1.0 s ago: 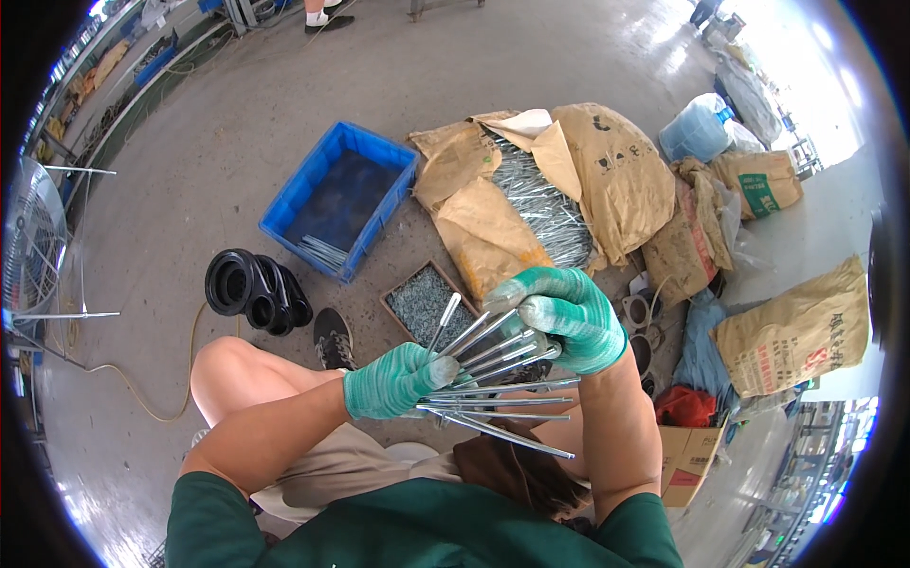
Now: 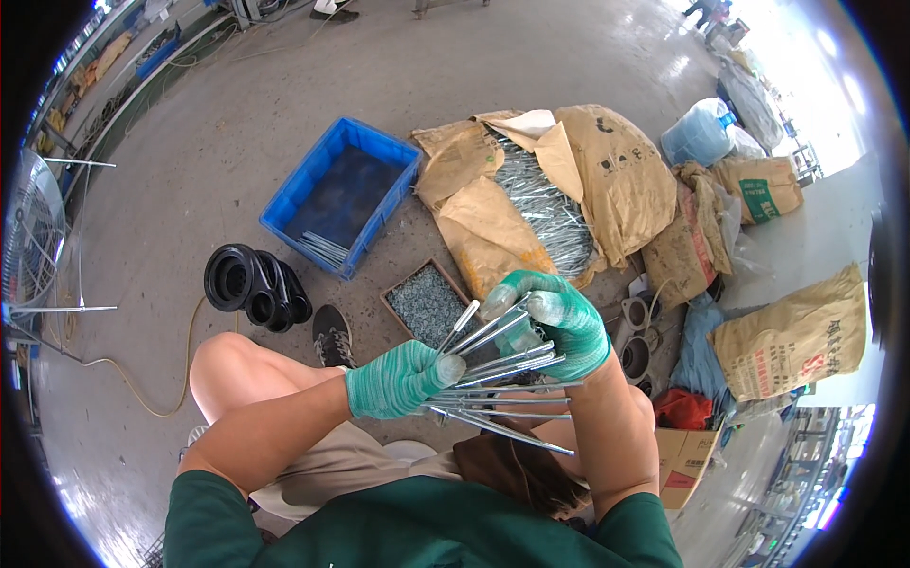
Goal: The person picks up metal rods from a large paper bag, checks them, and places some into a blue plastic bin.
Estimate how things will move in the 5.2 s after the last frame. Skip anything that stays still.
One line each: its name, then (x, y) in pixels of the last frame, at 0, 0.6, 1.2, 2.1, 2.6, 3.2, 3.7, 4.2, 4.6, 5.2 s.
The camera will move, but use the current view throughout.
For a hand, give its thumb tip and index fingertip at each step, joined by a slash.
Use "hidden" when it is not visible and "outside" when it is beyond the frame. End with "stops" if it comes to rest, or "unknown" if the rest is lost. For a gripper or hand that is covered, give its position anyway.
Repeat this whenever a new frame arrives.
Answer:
bunch of silver metal rods: (492, 376) (492, 377) (486, 372) (490, 372) (492, 376) (494, 404) (489, 414) (482, 415) (483, 420) (430, 274)
left hand: (459, 367)/(455, 394) (459, 364)/(457, 395) (454, 364)/(460, 384) (456, 363)/(463, 387) (458, 372)/(464, 391) (463, 383)/(474, 413) (463, 398)/(469, 423) (454, 396)/(463, 415) (445, 399)/(468, 403) (379, 276)/(425, 292)
right hand: (536, 297)/(486, 296) (541, 291)/(491, 297) (546, 257)/(520, 270) (540, 267)/(514, 278) (534, 272)/(504, 287) (515, 270)/(478, 286) (490, 306)/(462, 318) (473, 337)/(461, 354) (466, 311)/(443, 344) (446, 265)/(439, 284)

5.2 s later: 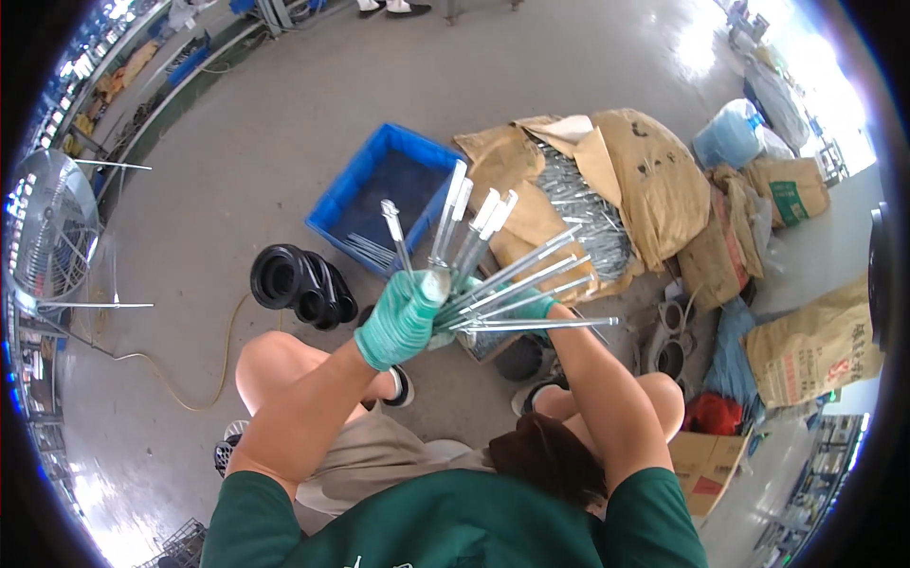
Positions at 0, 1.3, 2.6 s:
bunch of silver metal rods: (481, 273) (523, 348) (476, 250)
left hand: (436, 273)/(473, 291) (503, 339)/(508, 360) (453, 262)/(482, 282)
right hand: (489, 267)/(482, 284) (542, 291)/(523, 250) (611, 213)/(592, 177)

